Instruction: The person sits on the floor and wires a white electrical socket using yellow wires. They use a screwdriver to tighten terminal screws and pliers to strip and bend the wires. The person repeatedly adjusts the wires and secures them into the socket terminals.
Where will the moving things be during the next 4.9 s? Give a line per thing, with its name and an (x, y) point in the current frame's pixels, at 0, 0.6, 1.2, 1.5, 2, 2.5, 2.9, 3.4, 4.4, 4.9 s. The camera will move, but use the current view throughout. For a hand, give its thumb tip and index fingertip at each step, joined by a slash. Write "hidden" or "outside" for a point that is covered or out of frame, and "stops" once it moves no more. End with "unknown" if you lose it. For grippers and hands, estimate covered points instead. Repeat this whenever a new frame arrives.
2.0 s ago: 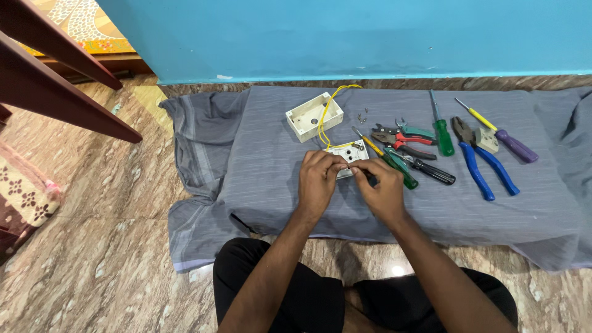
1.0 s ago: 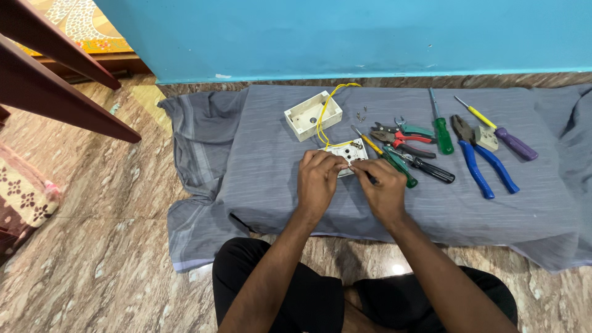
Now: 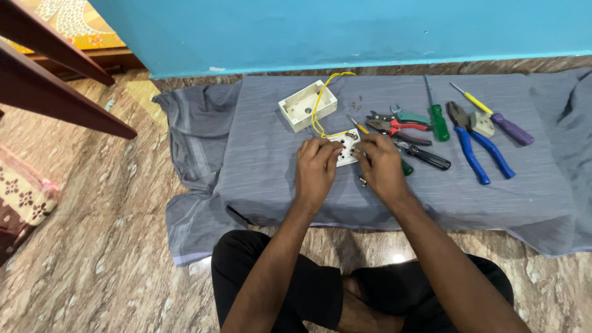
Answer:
left hand: (340, 151)/(340, 147) (335, 150)/(335, 146) (337, 151)/(335, 147) (337, 151)/(334, 146) (338, 152)/(335, 147) (338, 151)/(336, 147) (338, 152)/(336, 148) (327, 151)/(328, 146) stops
right hand: (355, 155)/(356, 145) (356, 144)/(351, 135) (354, 148)/(351, 139) (352, 148)/(352, 140) (350, 149)/(352, 143) (348, 150)/(350, 143) (347, 149)/(349, 144) (337, 160)/(339, 148) (334, 154)/(334, 146) (334, 154)/(332, 145)

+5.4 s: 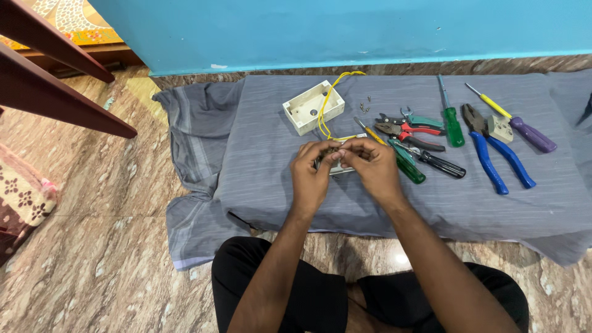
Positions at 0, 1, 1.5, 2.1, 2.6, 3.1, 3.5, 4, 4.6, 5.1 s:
left hand: (339, 153)/(337, 144) (342, 145)/(345, 135) (341, 146)/(345, 136) (344, 151)/(352, 141) (345, 154)/(348, 147) (344, 154)/(344, 152) stops
right hand: (343, 153)/(341, 147) (355, 148)/(354, 138) (354, 151)/(354, 139) (355, 151)/(356, 145) (354, 157)/(353, 149) (354, 150)/(354, 148) (359, 155)/(359, 150) (355, 156)/(351, 146) (355, 152)/(355, 149) (358, 162)/(349, 155)

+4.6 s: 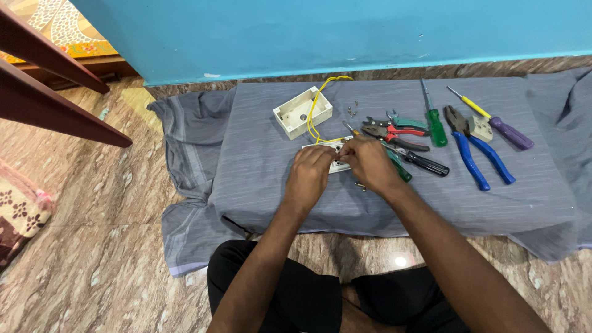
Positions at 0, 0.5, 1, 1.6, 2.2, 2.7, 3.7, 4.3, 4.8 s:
left hand: (329, 159)/(333, 154) (327, 166)/(334, 156) (331, 177)/(333, 160) (330, 181)/(335, 160) (329, 171)/(330, 154) (328, 170)/(330, 149) (330, 164)/(333, 147) (328, 154)/(329, 153) (332, 161)/(331, 150)
right hand: (344, 157)/(344, 155) (347, 167)/(338, 160) (355, 171)/(340, 162) (356, 168)/(341, 162) (356, 158)/(350, 137) (345, 162)/(344, 148) (343, 158)/(349, 146) (343, 163)/(345, 149) (342, 165)/(346, 150)

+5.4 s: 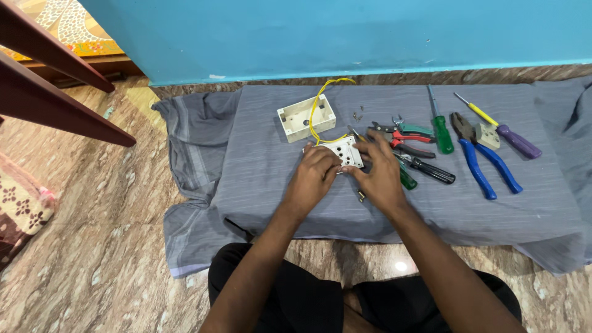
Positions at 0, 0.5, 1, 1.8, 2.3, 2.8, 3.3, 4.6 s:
white socket plate: (339, 155) (334, 157) (338, 153) (339, 156) (338, 158) (339, 158) (337, 160) (330, 143)
small brass terminal: (362, 196) (362, 196) (362, 196) (362, 196) (362, 196) (362, 196) (371, 177) (361, 181)
left hand: (337, 170)/(338, 164) (336, 169)/(336, 151) (338, 170)/(338, 162) (339, 171)/(338, 161) (338, 171)/(337, 161) (338, 171)/(337, 161) (337, 172)/(336, 162) (324, 154)/(322, 146)
right hand: (343, 170)/(353, 146) (352, 161)/(358, 137) (358, 153)/(360, 140) (359, 154)/(360, 140) (358, 156)/(357, 142) (360, 184)/(361, 175) (372, 182)/(372, 173) (359, 141)/(350, 135)

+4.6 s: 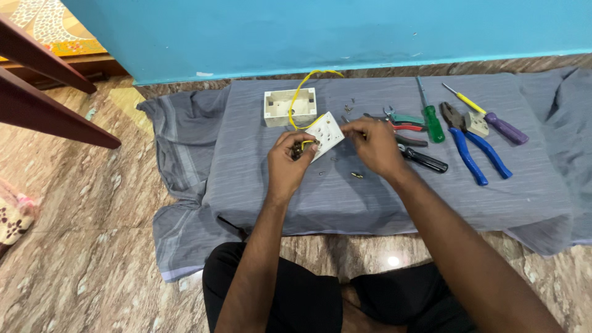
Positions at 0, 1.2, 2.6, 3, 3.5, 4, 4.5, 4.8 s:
left hand: (315, 147)/(313, 139) (322, 155)/(322, 144) stops
right hand: (350, 134)/(340, 128) (335, 139)/(334, 137) (339, 143)/(333, 136) (341, 152)/(339, 143) (353, 151)/(351, 144) (383, 132)/(380, 126) (413, 140)/(415, 135) (415, 163)/(419, 146)

